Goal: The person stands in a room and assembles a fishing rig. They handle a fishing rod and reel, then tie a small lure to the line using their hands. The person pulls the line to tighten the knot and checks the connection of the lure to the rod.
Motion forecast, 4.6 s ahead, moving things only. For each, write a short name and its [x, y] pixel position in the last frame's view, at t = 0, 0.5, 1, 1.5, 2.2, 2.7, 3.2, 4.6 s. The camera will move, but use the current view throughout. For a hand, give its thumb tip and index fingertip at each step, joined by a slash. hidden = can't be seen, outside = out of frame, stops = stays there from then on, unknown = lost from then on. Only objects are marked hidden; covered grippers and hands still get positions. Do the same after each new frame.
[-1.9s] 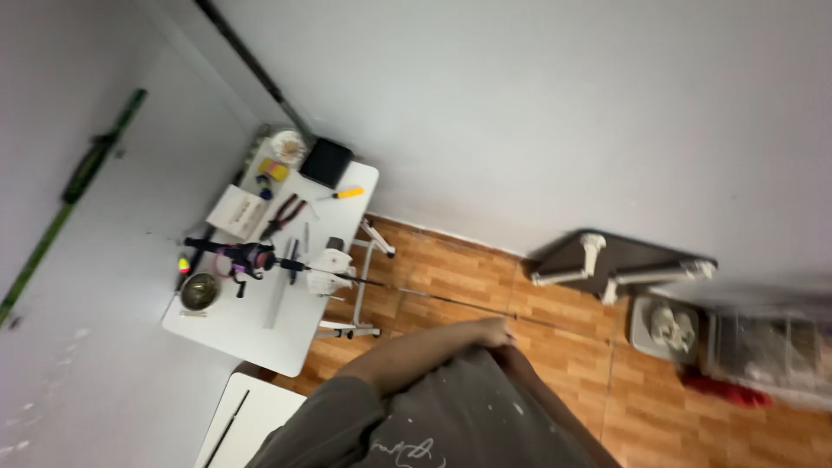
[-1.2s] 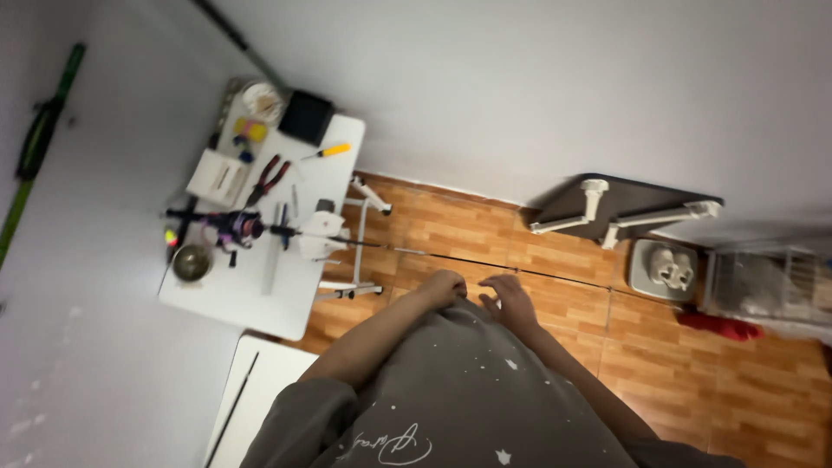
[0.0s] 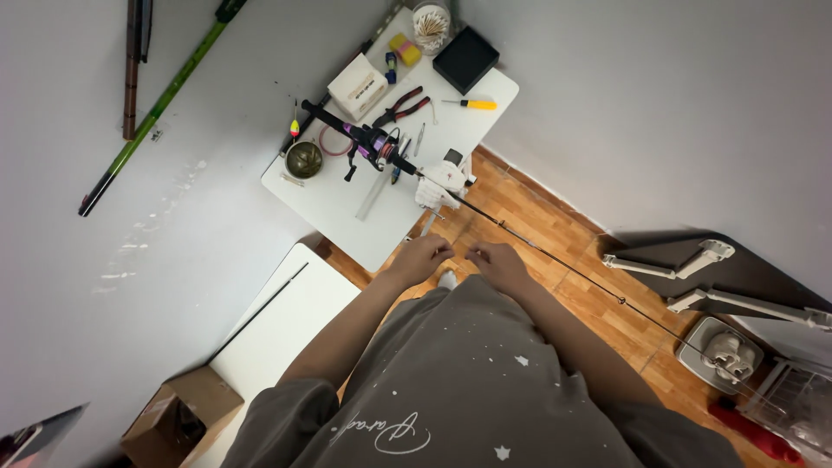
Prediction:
left hand: [451, 256]/[448, 255] [444, 246]/[441, 245] [401, 236]/[400, 235] [339, 198]/[336, 201] [367, 195]/[362, 197] [398, 194]/[391, 187] [398, 190]/[391, 179] [429, 177]/[428, 170]
right hand: [468, 256]/[470, 254] [456, 245]/[456, 243] [444, 240]/[445, 240] [451, 239]/[451, 238] [512, 256]/[510, 258] [506, 257]/[503, 260] [505, 259]/[503, 264] [506, 263]/[503, 268]

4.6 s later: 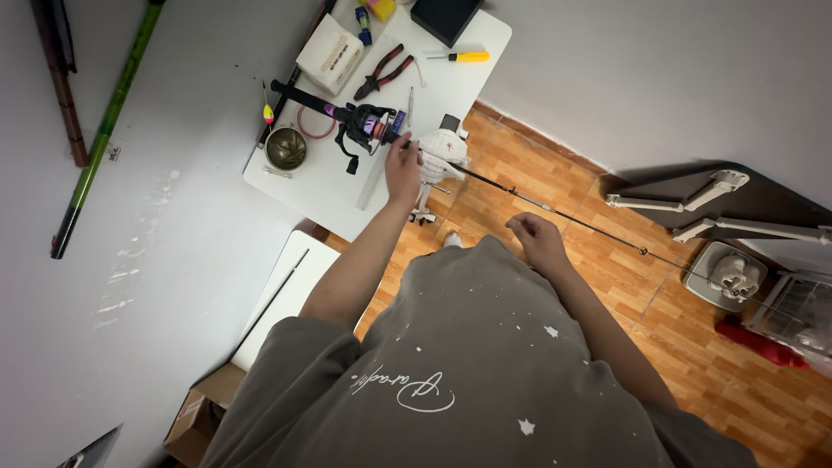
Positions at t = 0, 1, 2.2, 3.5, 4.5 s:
left hand: [419, 143]/[417, 136] [393, 154]/[398, 161] [376, 111]/[377, 115] [377, 180]/[387, 176] [400, 186]/[401, 184]

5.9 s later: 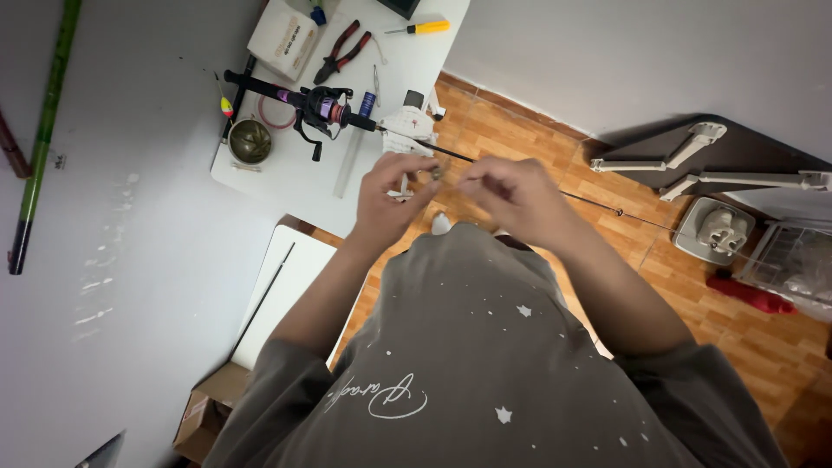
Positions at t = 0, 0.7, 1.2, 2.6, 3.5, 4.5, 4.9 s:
small fishing lure: [435, 173] [487, 143] [488, 147] [514, 136] [506, 140] stops
thin clear fishing line: hidden [527, 141] [520, 132] [542, 119] [529, 133] [562, 112] [548, 116]
left hand: [437, 188]/[434, 164] [488, 161]/[486, 137] [492, 158]/[491, 135] [512, 153]/[520, 134] [505, 155]/[518, 135] [501, 147]/[509, 129] [505, 154]/[513, 129]
right hand: [466, 188]/[464, 186] [541, 142]/[542, 140] [531, 132]/[532, 127] [551, 123]/[554, 115] [532, 138]/[532, 109] [576, 114]/[581, 113] [560, 121]/[563, 113]

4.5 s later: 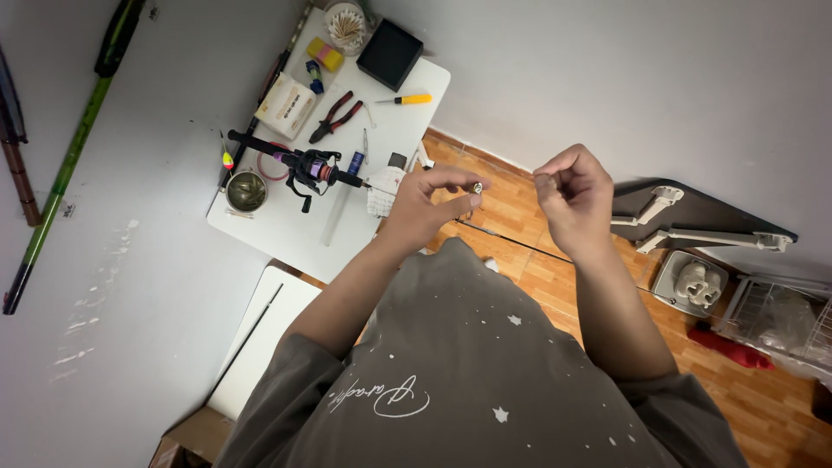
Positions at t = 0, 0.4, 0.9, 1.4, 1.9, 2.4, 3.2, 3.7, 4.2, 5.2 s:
small fishing lure: [477, 190] [480, 194] [482, 198] [480, 192] [482, 192] [483, 193] [485, 195] stops
thin clear fishing line: [530, 174] [518, 178] [495, 190] [514, 180] stops
left hand: [478, 203]/[485, 188] [481, 210]/[487, 188] [482, 213]/[489, 195] [478, 205]/[489, 183] [481, 205]/[492, 181] [481, 205]/[488, 184] [485, 210]/[493, 185] [490, 210]/[497, 187] stops
right hand: [543, 176]/[547, 176] [529, 183]/[530, 176] [502, 193]/[503, 188] [524, 181]/[528, 177] [521, 179]/[528, 178] [516, 178]/[524, 179] [518, 176]/[526, 180] [523, 176]/[531, 179] stops

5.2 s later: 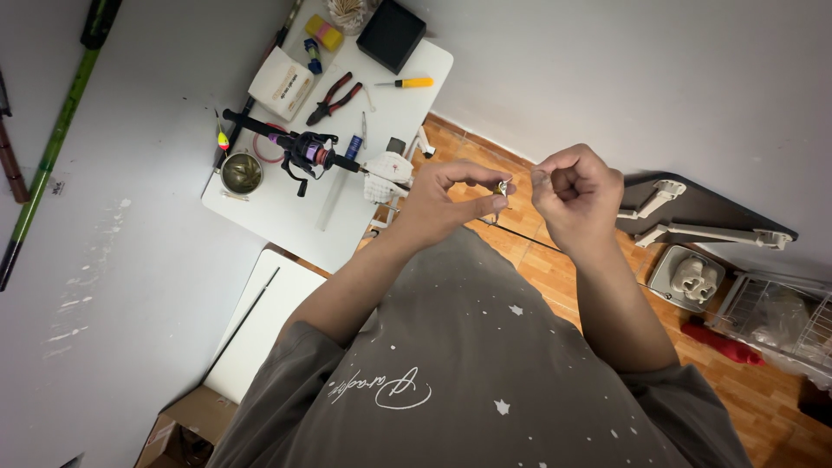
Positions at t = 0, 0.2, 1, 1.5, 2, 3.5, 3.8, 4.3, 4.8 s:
small fishing lure: [501, 189] [502, 189] [505, 188] [507, 189] [508, 181] [489, 212] [485, 197] [517, 208] [542, 216]
thin clear fishing line: [525, 173] [524, 173] [527, 177] [519, 184] [514, 179] [455, 186] [435, 188] [447, 194] [446, 193]
left hand: [503, 203]/[507, 182] [503, 205]/[508, 183] [502, 201]/[512, 179] [506, 204]/[512, 183] [504, 197]/[510, 171] [425, 140]/[427, 145] [360, 123]/[354, 138] [345, 120]/[341, 133] [338, 115]/[334, 127]
right hand: [539, 171]/[547, 174] [535, 172]/[543, 176] [541, 179]/[544, 180] [529, 184]/[533, 186] [517, 183]/[526, 179] [496, 208]/[499, 199] [503, 213]/[510, 204] [539, 227]/[541, 221] [532, 232]/[536, 209]

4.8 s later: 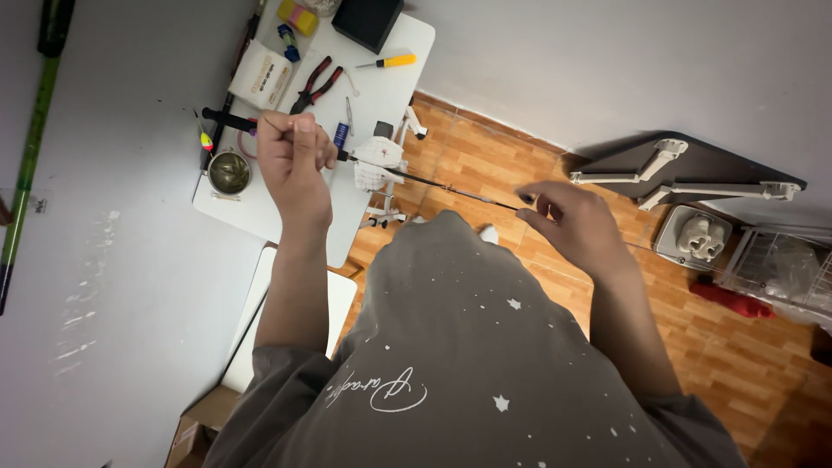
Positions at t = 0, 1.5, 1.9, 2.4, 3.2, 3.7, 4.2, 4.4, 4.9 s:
small fishing lure: [526, 199] [454, 211] [439, 219] [414, 225] [392, 227] [385, 232] [394, 222] [421, 233] [465, 220]
thin clear fishing line: [426, 186] [333, 221] [316, 227] [292, 242] [275, 251] [270, 258] [273, 257] [289, 252] [356, 229]
left hand: [304, 119]/[302, 132] [175, 188]/[178, 205] [152, 196]/[158, 213] [121, 222]/[128, 244] [101, 246]/[115, 264] [101, 252]/[110, 271] [106, 247]/[114, 268] [114, 234]/[121, 254] [191, 180]/[189, 198]
right hand: [520, 216]/[522, 191] [453, 216]/[451, 213] [437, 225]/[434, 220] [413, 229]/[409, 227] [390, 229]/[385, 226] [385, 236]/[382, 232] [394, 241]/[386, 214] [441, 242]/[443, 225] [506, 239]/[513, 242]

